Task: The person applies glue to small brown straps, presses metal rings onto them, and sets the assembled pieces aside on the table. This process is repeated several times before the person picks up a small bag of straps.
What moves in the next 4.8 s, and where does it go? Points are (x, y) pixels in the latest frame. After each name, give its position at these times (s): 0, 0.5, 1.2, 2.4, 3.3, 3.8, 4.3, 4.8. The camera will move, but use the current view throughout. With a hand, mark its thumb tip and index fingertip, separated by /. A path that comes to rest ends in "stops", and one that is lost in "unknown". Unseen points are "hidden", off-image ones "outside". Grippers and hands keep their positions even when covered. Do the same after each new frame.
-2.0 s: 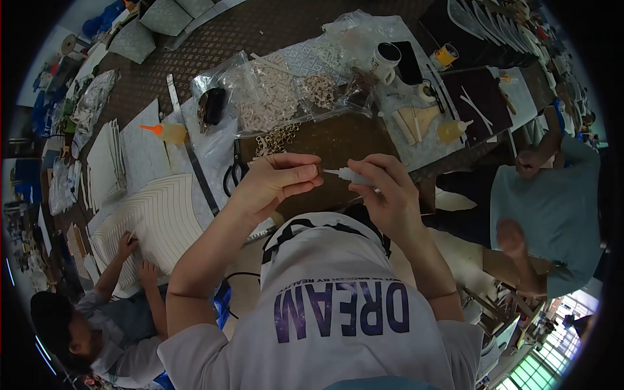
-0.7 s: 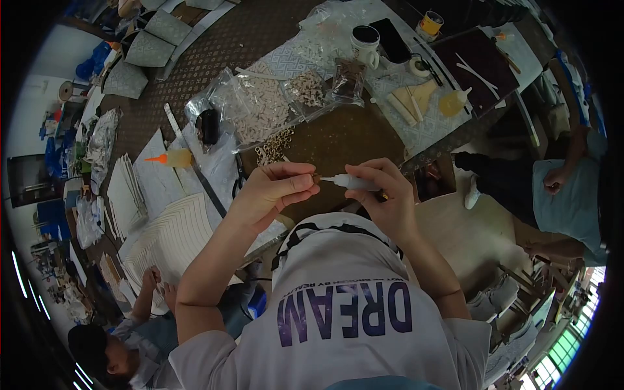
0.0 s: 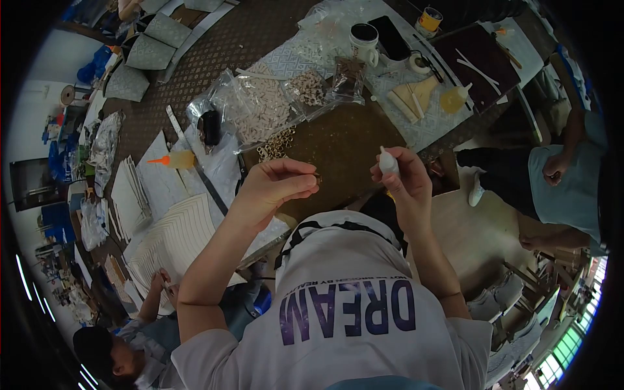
small white glue bottle: (388, 163) (378, 164) (363, 166) (386, 174) (426, 192) (412, 202) (401, 199) (397, 202)
small brown strap with metal ring: (319, 179) (312, 183) (299, 188) (332, 165) (355, 147) (355, 147) hidden hidden
left hand: (308, 178)/(311, 168) (302, 182)/(305, 174) (290, 189)/(268, 191) (328, 171)/(327, 167) (287, 138)/(284, 130) (338, 92)/(327, 78) (339, 95)/(331, 80) (341, 96)/(340, 87)
right hand: (385, 175)/(388, 151) (378, 178)/(377, 152) (362, 177)/(362, 154) (377, 184)/(386, 163) (406, 179)/(405, 177) (390, 188)/(390, 186) (378, 187)/(378, 185) (374, 191)/(373, 187)

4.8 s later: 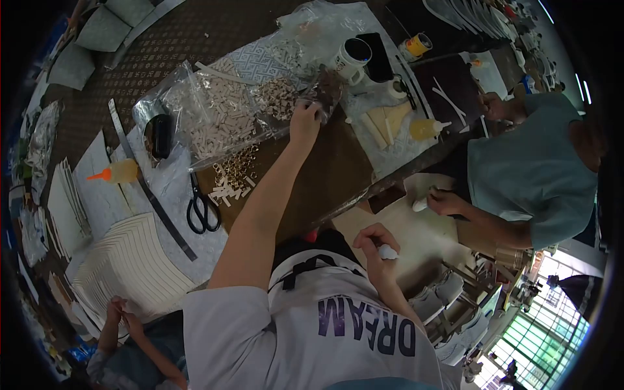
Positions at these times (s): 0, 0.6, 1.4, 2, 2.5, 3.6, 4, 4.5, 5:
small white glue bottle: (387, 253) (400, 250) (407, 249) (409, 242) (407, 235) (402, 235) (394, 228) (370, 216) (378, 208)
left hand: (317, 115)/(317, 105) (316, 128)/(322, 114) (322, 124)/(326, 111) (327, 152)/(329, 138) (309, 158)/(310, 149) (294, 168)/(296, 162) (310, 180)/(310, 175) (271, 190)/(269, 184) (267, 176)/(264, 170)
right hand: (363, 239)/(362, 235) (378, 236)/(377, 232) (386, 236)/(386, 231) (388, 230)/(387, 225) (386, 223)/(386, 218) (382, 222)/(379, 217) (373, 216)/(369, 211) (345, 209)/(341, 204) (350, 202)/(347, 196)

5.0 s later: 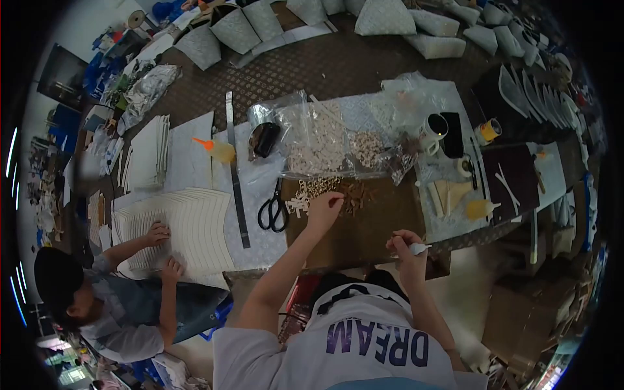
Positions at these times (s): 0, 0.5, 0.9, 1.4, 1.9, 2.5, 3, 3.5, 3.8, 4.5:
small white glue bottle: (417, 249) (452, 262) (463, 279) (467, 277) (464, 271) (457, 252) (454, 265) (448, 265) (449, 264) (470, 248)
small brown strap with metal ring: (344, 197) (423, 269) (441, 291) (450, 286) (446, 278) (427, 264) (433, 272) stops
left hand: (341, 202)/(340, 197) (413, 266)/(416, 255) (432, 291)/(433, 281) (443, 286)/(443, 276) (437, 279)/(437, 270) (418, 267)/(417, 256) (422, 273)/(420, 262) (419, 273)/(417, 262) (414, 272)/(413, 260) (420, 274)/(416, 263)
right hand: (398, 237)/(397, 233) (431, 266)/(426, 259) (442, 286)/(440, 279) (448, 280)/(447, 276) (446, 274)/(445, 267) (447, 260)/(454, 243) (447, 275)/(452, 257) (445, 272)/(448, 258) (444, 273)/(448, 257) (461, 258)/(463, 244)

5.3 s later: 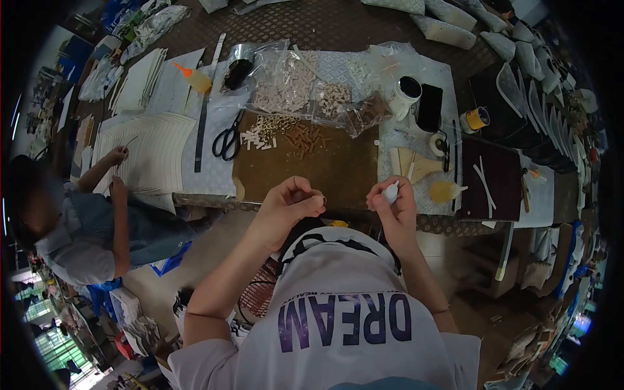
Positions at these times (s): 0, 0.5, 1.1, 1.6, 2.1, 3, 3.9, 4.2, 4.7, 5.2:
small white glue bottle: (390, 193) (384, 212) (369, 219) (353, 220) (367, 210) (367, 198) (348, 172) (337, 165) (324, 143) (324, 139)
small brown strap with metal ring: (324, 200) (318, 203) (321, 202) (323, 214) (329, 187) (332, 167) stops
small brown strap with metal ring: hidden hidden hidden hidden hidden hidden (298, 145) (306, 163) (295, 151) (283, 139)
left hand: (318, 199)/(311, 192) (314, 203)/(295, 204) (315, 206)/(310, 207) (313, 221)/(311, 214) (323, 190)/(324, 186) (271, 134)/(270, 131) (295, 154)/(294, 148) (297, 164)/(294, 157) (272, 132)/(271, 130) (268, 139)/(275, 131)
right hand: (376, 197)/(383, 185) (356, 205)/(356, 200) (339, 216)/(339, 206) (325, 220)/(325, 211) (348, 206)/(350, 204) (348, 184)/(345, 185) (325, 163)/(327, 157) (314, 161)/(315, 161) (302, 138)/(307, 135) (297, 135)/(300, 129)

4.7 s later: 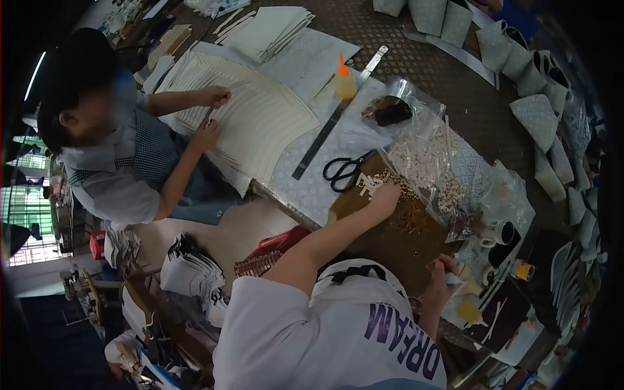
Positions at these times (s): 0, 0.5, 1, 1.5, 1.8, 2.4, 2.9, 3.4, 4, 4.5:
small white glue bottle: (452, 279) (455, 277) (456, 304) (453, 335) (449, 339) (453, 324) (441, 324) stops
small brown strap with metal ring: (427, 265) (430, 256) (432, 289) (436, 325) (436, 329) (436, 307) (427, 310) (423, 312) stops
left hand: (392, 196)/(393, 193) (423, 252)/(430, 247) (427, 287)/(434, 280) (431, 323)/(437, 317) (434, 330)/(440, 323) (433, 308)/(436, 300) (424, 308)/(427, 300) (422, 311)/(425, 302) stops
right hand: (440, 262)/(443, 258) (440, 259)/(444, 253) (440, 296)/(438, 288) (438, 330)/(439, 324) (437, 332)/(437, 329) (443, 326)/(455, 316) (432, 327)/(447, 317) (432, 329)/(444, 320) stops

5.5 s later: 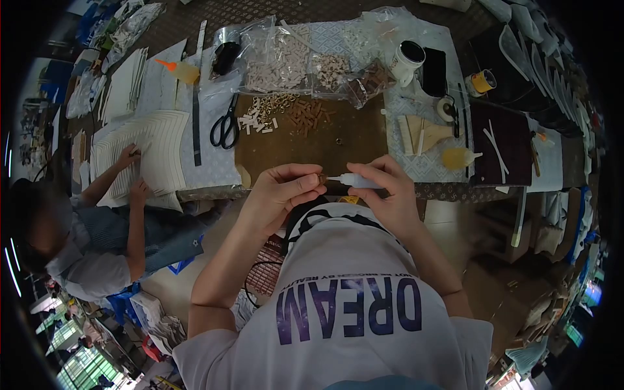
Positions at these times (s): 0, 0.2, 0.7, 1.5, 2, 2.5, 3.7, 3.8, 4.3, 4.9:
small white glue bottle: (357, 180) (357, 181) (367, 175) (381, 162) (390, 167) (361, 129) (396, 142) (402, 147) (408, 178) (367, 159)
small brown strap with metal ring: (323, 178) (323, 178) (320, 175) (319, 180) (317, 183) (284, 182) (324, 147) (333, 147) (335, 143) (324, 137)
left hand: (310, 177)/(317, 168) (311, 177)/(317, 168) (309, 175)/(313, 167) (309, 180)/(313, 171) (311, 181)/(298, 180) (281, 187)/(266, 195) (323, 151)/(321, 149) (330, 148)/(329, 142) (344, 157)/(343, 153) (285, 128)/(282, 125)
right hand: (355, 193)/(352, 167) (356, 193)/(352, 166) (365, 185)/(362, 160) (374, 174)/(373, 152) (374, 171)/(383, 158) (345, 123)/(346, 119) (373, 133)/(373, 128) (380, 136)/(381, 131) (388, 164)/(390, 159) (344, 155)/(344, 153)

